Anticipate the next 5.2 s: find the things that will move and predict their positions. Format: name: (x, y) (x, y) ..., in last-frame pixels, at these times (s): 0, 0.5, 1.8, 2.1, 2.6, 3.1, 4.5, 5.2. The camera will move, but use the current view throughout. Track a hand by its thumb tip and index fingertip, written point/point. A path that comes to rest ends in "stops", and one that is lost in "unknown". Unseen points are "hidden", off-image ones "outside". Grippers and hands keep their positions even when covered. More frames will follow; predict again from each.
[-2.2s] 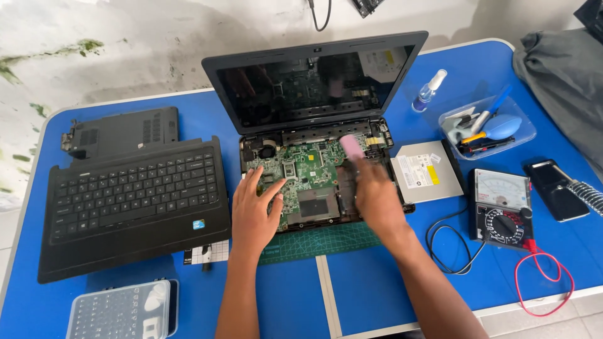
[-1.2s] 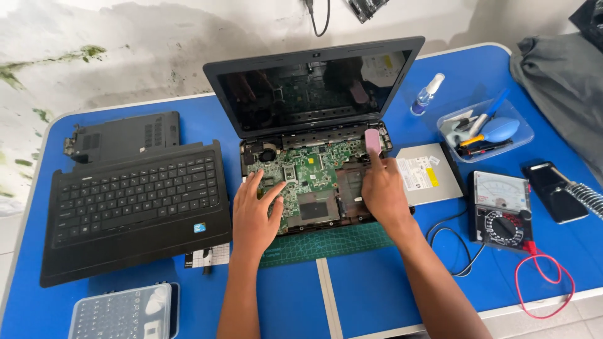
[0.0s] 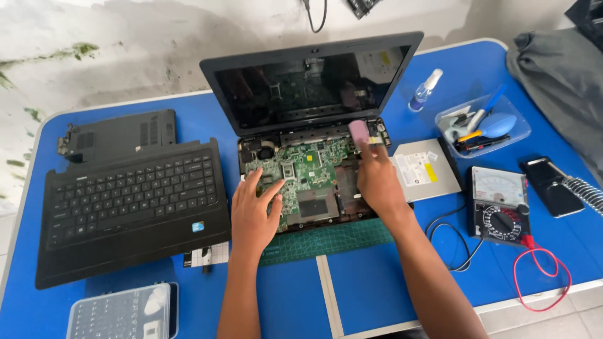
pink cleaning brush: (361, 137) (370, 140) (366, 145) (364, 147) (381, 141) (381, 142) (380, 143) (353, 148)
right hand: (366, 166)/(362, 143) (371, 166)/(366, 144) (366, 171)/(363, 150) (369, 169)/(366, 150) (381, 167)/(379, 147) (376, 170)/(374, 147) (377, 169)/(376, 148) (358, 177)/(352, 153)

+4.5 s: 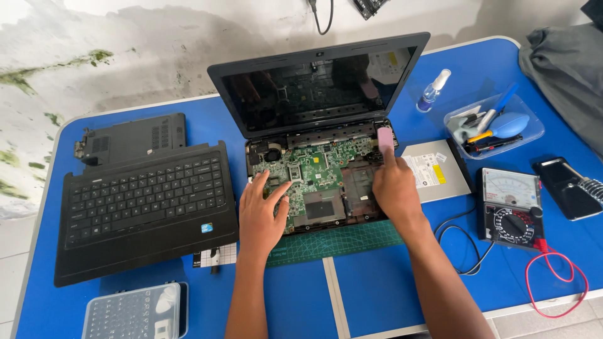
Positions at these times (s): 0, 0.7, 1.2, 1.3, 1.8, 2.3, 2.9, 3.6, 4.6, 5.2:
pink cleaning brush: (386, 144) (358, 149) (360, 143) (370, 138) (372, 137) (367, 139) (362, 136) (360, 140) (364, 142) (381, 137)
right hand: (383, 170)/(382, 149) (363, 178)/(358, 155) (365, 166)/(362, 145) (370, 163)/(369, 144) (368, 160)/(371, 145) (368, 164)/(368, 149) (371, 165)/(363, 146) (365, 168)/(360, 148) (363, 170)/(367, 162) (373, 165)/(369, 160)

